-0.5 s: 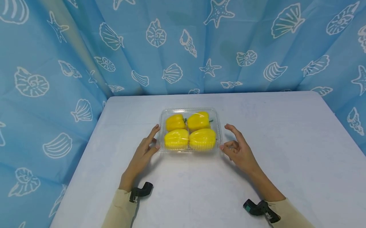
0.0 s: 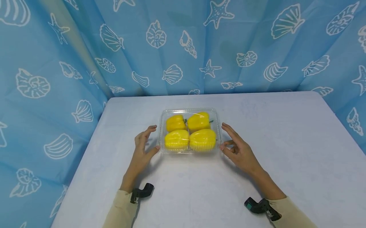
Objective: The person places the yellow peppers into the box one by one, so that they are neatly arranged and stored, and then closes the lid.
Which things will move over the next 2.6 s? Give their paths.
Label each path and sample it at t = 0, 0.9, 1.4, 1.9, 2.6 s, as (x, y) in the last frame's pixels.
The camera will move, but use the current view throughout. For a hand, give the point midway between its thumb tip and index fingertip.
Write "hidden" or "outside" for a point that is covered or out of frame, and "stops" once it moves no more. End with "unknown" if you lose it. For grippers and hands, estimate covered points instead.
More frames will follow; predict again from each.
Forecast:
left hand: (161, 136) (164, 146) (164, 150) stops

